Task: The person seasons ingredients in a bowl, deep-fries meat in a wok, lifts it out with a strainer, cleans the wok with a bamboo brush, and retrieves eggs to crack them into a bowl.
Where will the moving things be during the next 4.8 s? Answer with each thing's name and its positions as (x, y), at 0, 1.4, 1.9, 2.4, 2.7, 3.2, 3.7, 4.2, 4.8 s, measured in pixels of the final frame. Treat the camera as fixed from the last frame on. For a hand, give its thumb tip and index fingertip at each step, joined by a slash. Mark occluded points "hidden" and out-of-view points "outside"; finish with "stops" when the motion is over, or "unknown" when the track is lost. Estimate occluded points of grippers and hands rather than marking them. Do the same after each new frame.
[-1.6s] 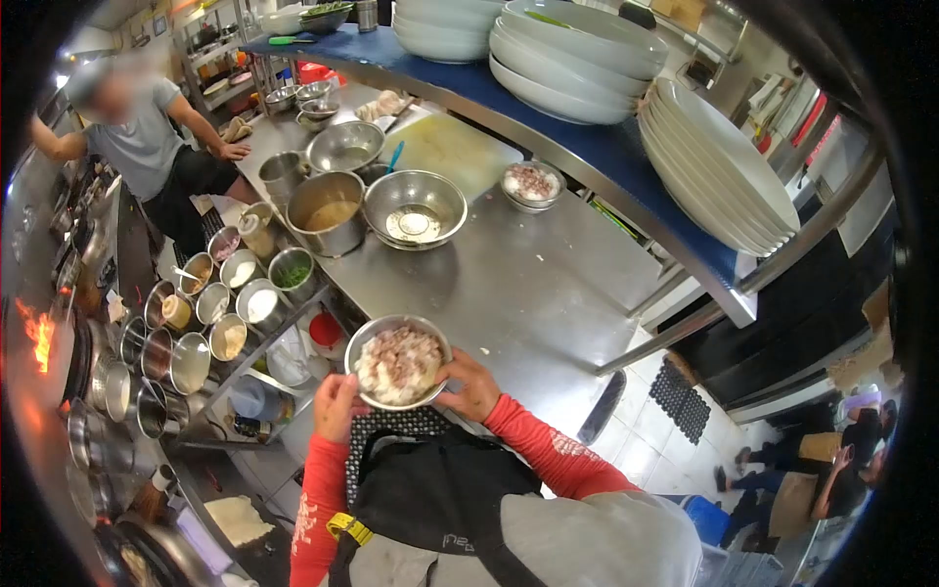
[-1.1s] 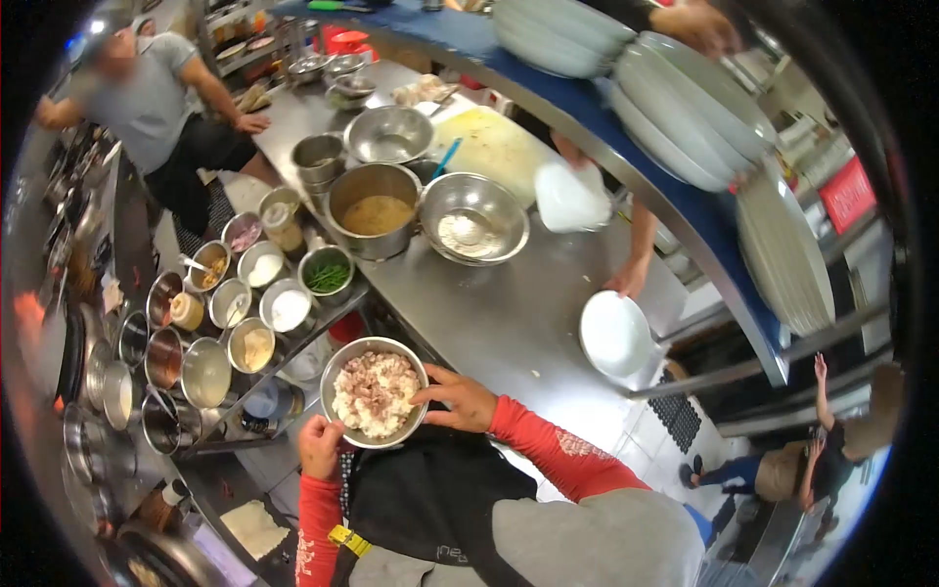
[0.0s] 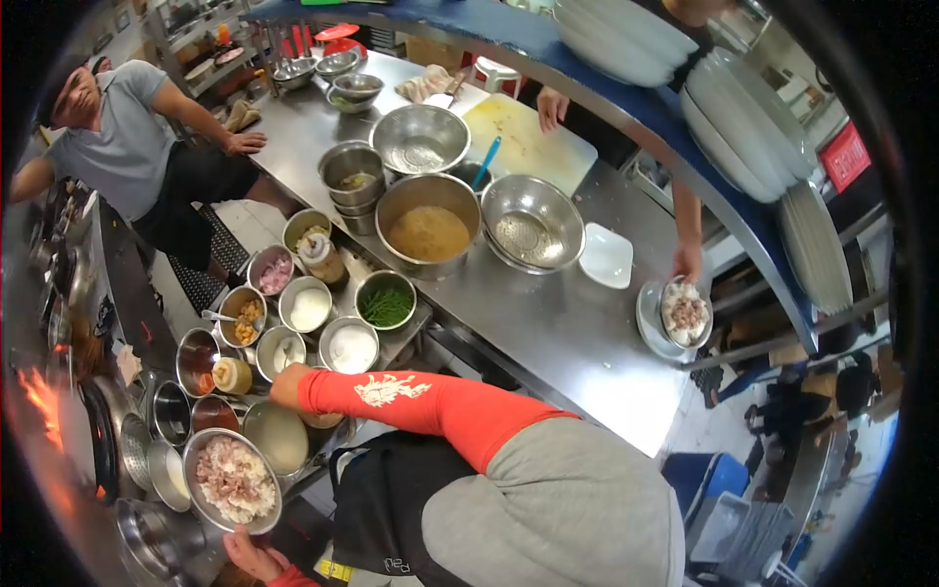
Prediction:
steel bowl of rice and chopped meat: (233, 481) (232, 465) (244, 440) (254, 416) (257, 401) (261, 398) (265, 394) (260, 411) (244, 445)
small metal seasoning spoon: (282, 360) (239, 329) (307, 306) (310, 313) (306, 312) (315, 305) (332, 332) (343, 344) (302, 381)
left hand: (236, 526)/(238, 525) (258, 514)/(262, 522) (264, 494)/(267, 501) (265, 470)/(270, 479) (267, 457)/(271, 464) (270, 450)/(274, 458) (274, 445)/(278, 453) (270, 460)/(275, 469) (262, 489)/(267, 496)
right hand: (286, 400)/(284, 398) (246, 331)/(245, 324) (315, 299)/(319, 300) (322, 296)/(328, 302) (322, 309)/(323, 308) (339, 284)/(342, 297) (347, 311)/(354, 313) (366, 309)/(372, 321) (318, 362)/(325, 362)

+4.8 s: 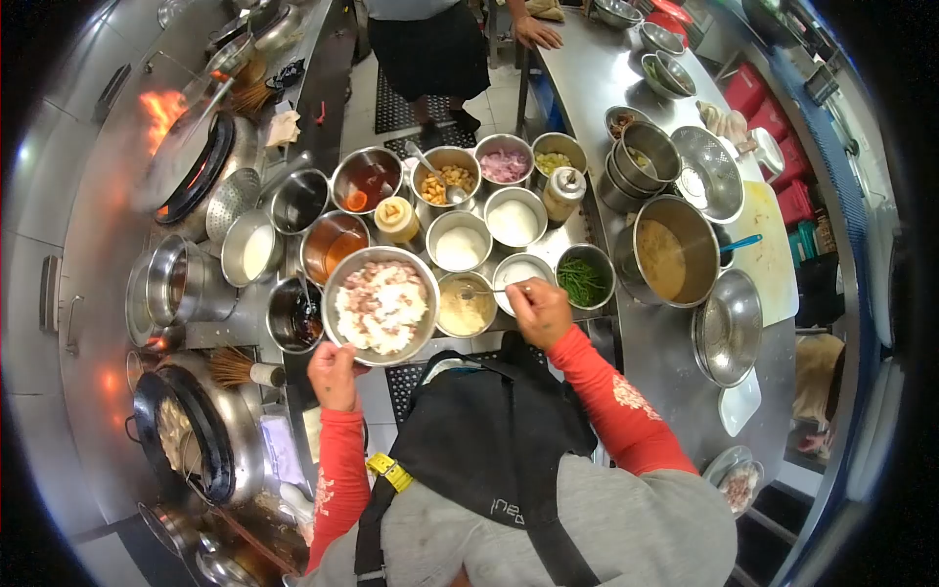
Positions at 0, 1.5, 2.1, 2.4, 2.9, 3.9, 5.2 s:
steel bowl of rice and chopped meat: (380, 305) (329, 326) (373, 323) (408, 338) (623, 446) (694, 486) hidden
small metal seasoning spoon: (484, 292) (463, 326) (448, 312) (490, 339) (527, 381) hidden hidden
left hand: (347, 344)/(347, 353) (303, 354)/(300, 367) (347, 347)/(343, 358) (357, 347)/(348, 360) (548, 417)/(537, 424) (482, 414)/(484, 412) (264, 575)/(259, 575)
right hand: (512, 288)/(515, 292) (499, 328)/(496, 334) (504, 312)/(503, 320) (503, 333)/(511, 323) (622, 446)/(621, 435) (626, 496)/(622, 488) (300, 450)/(302, 448)

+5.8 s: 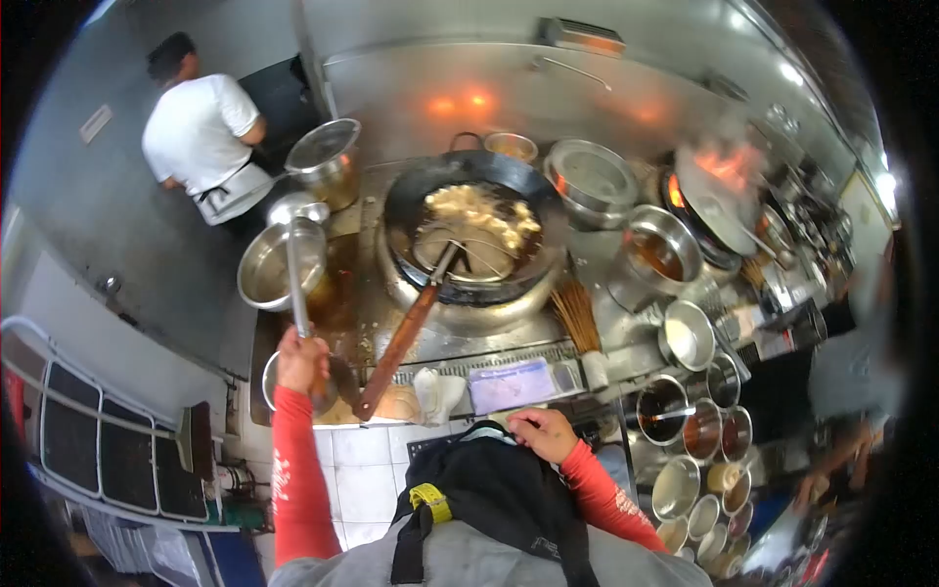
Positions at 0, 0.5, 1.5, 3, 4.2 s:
wire strainer with wooden handle: (462, 252) (462, 252) (445, 218) (478, 231) (457, 213)
long steel ladle with wooden grip: (296, 223) (407, 126) (527, 227) (551, 239) (509, 140)
left hand: (316, 339)/(311, 325) (442, 356)/(430, 320) (333, 304)/(343, 286) (430, 322)/(433, 321) (391, 352)/(399, 341)
right hand: (514, 424)/(511, 422) (477, 379)/(485, 352) (561, 363)/(568, 326) (505, 383)/(518, 349) (572, 331)/(583, 277)

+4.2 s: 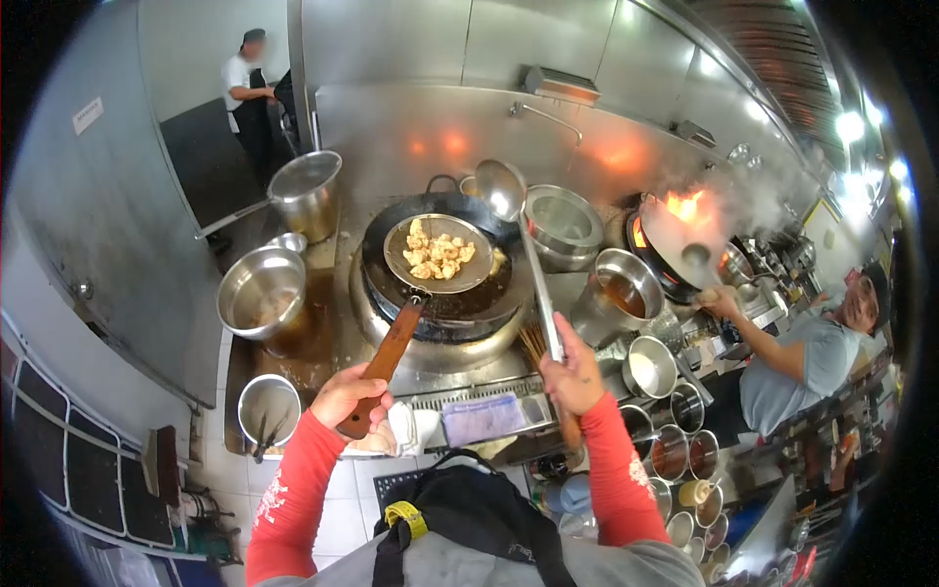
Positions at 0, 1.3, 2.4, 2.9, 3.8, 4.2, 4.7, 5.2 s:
wire strainer with wooden handle: (437, 254) (435, 256) (474, 253) (450, 264) (452, 261) (406, 198) (466, 237) (459, 258)
long steel ladle with wooden grip: (499, 191) (489, 252) (614, 340) outside hidden (671, 403) (523, 235) (501, 256)
left hand: (383, 383)/(389, 373) (401, 361)/(405, 352) (420, 342)/(416, 342) (453, 276)/(460, 271) (426, 334)/(417, 336) (341, 302)/(349, 286) (412, 321)/(413, 317) (393, 332)/(394, 328)
right hand: (548, 364)/(557, 316) (538, 328)/(532, 323) (589, 447)/(579, 413) outside unknown

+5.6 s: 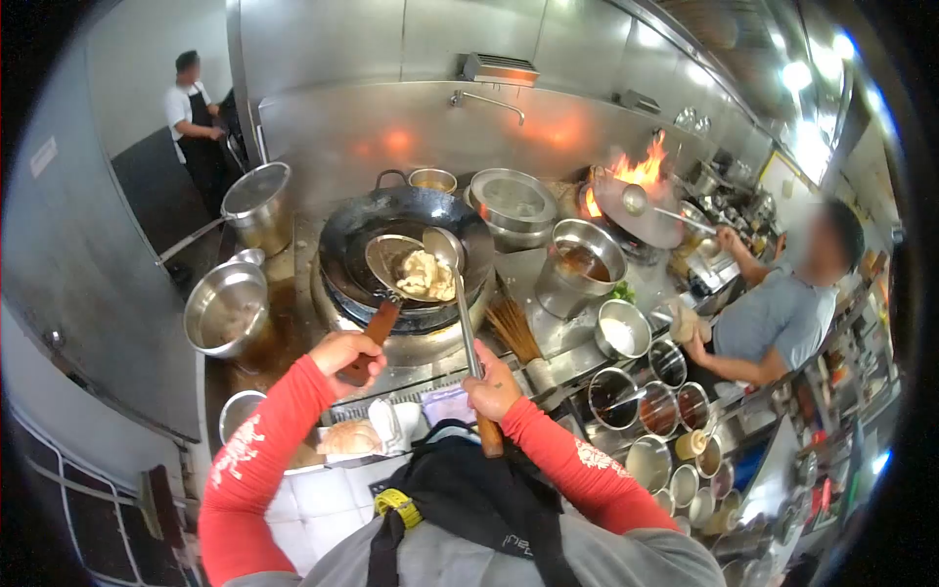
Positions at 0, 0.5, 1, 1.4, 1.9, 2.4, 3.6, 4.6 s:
wire strainer with wooden handle: (403, 267) (415, 267) (406, 253) (417, 258) (429, 251) (397, 243) (392, 238) (334, 366)
long steel ladle with wooden grip: (442, 249) (459, 241) (465, 237) (464, 230) (453, 174) (431, 182) (418, 223) (503, 268)
left hand: (379, 349)/(377, 348) (394, 337)/(396, 343) (382, 330)/(382, 329) (405, 337)/(406, 334) (412, 342)/(415, 338) (378, 372)/(382, 356) (410, 359)/(408, 342) (389, 510)/(377, 493)
right hand: (468, 385)/(473, 349) (486, 379)/(497, 338) (494, 357)/(505, 323) (472, 366)/(487, 331) (488, 335)/(499, 290) (488, 326)/(494, 286) (494, 275)/(486, 280) (587, 371)/(563, 351)

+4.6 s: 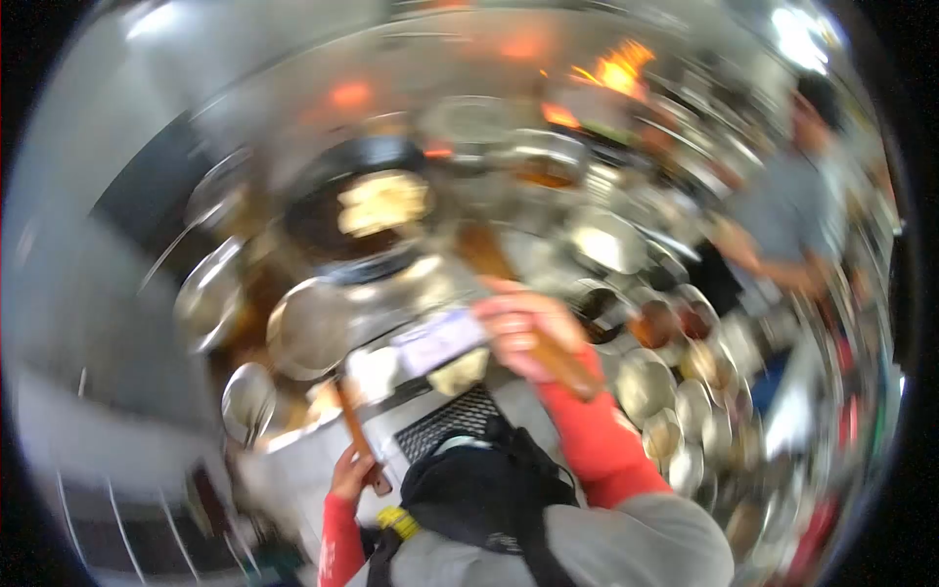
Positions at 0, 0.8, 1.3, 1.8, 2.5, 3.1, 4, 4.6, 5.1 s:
long steel ladle with wooden grip: (384, 204) outside outside outside (448, 300) (394, 165) (421, 145) (368, 94) (305, 147)
folded lavender cloth: (439, 340) (439, 340) (439, 340) (439, 340) (439, 340) (439, 338) (411, 326) (357, 267) (387, 264)
left hand: (370, 460)/(363, 445) (517, 518)/(531, 504) (519, 578)/(534, 569) (495, 552)/(509, 539) (377, 384)/(345, 356) (421, 349)/(397, 352) (399, 324)/(395, 321) (339, 268)/(348, 262) (372, 255)/(382, 257)
right hand: (505, 298)/(479, 278) outside outside outside (533, 501)/(536, 452) (503, 278)/(489, 244) (496, 249)/(491, 218) (457, 207)/(454, 171) (382, 119)/(371, 109)

